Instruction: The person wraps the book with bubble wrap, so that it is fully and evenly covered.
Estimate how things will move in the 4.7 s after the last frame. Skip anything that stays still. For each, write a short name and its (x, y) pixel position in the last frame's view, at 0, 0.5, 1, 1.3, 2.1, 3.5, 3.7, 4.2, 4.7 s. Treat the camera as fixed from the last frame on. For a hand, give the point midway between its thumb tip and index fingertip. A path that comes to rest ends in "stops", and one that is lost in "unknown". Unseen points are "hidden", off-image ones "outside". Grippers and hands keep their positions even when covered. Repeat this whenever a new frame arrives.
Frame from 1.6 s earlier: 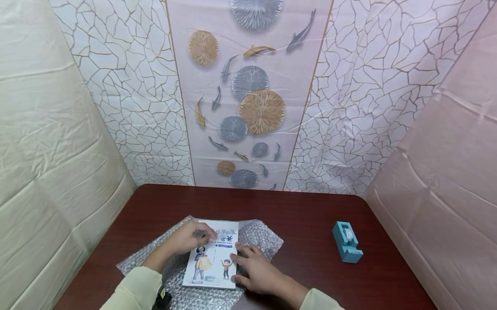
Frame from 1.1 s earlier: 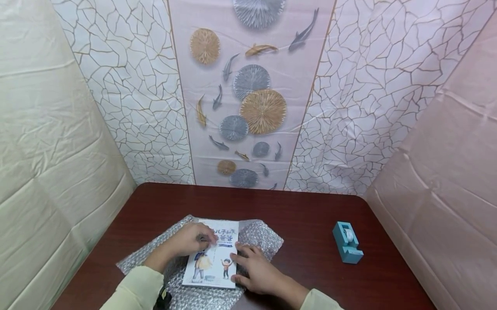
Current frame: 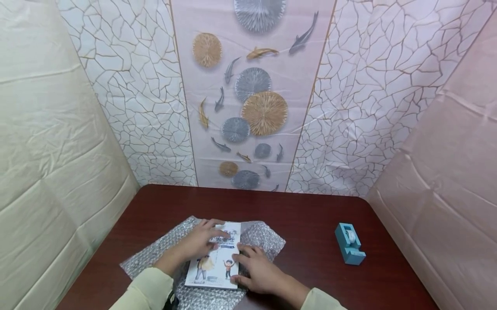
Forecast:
right hand: (236, 265) (236, 265) (233, 255) stops

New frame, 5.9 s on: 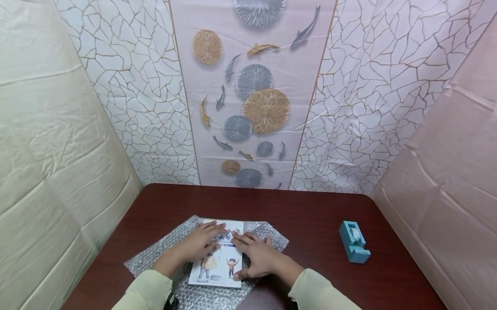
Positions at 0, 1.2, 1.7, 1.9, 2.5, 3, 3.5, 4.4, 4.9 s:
left hand: (230, 237) (221, 247) (218, 254) (216, 256) (205, 275) (195, 287) (187, 299) (185, 309) outside

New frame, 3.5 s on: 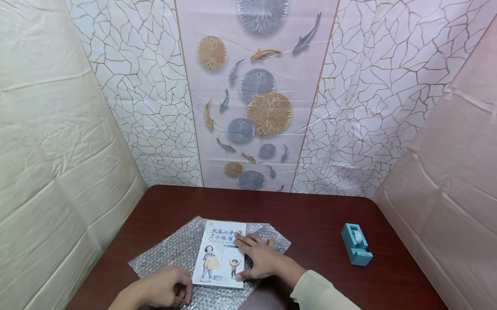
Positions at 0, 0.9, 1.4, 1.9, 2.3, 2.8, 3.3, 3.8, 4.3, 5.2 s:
left hand: (190, 298) (188, 308) (180, 309) unknown

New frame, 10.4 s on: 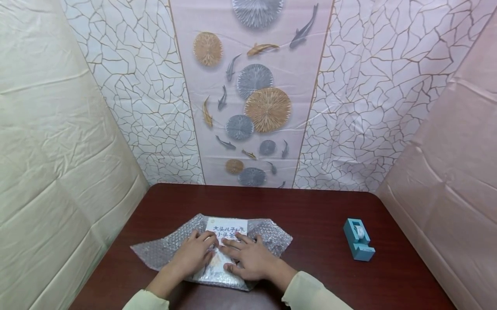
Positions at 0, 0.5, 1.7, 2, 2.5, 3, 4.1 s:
clear bubble wrap sheet: (212, 252) (212, 253) (215, 252) (217, 252) (220, 252) (220, 252) (231, 251)
left hand: (221, 248) (214, 247) (162, 236) (165, 232) (176, 229) (175, 231) (203, 230)

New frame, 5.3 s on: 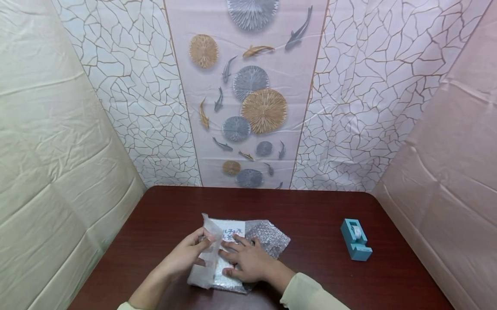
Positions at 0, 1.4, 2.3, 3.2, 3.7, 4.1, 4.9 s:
left hand: (218, 239) (223, 248) (224, 251) (222, 251) (223, 252) (224, 253) (229, 253)
right hand: (224, 259) (227, 261) (227, 261) (225, 259) (225, 260) (226, 261) (230, 251)

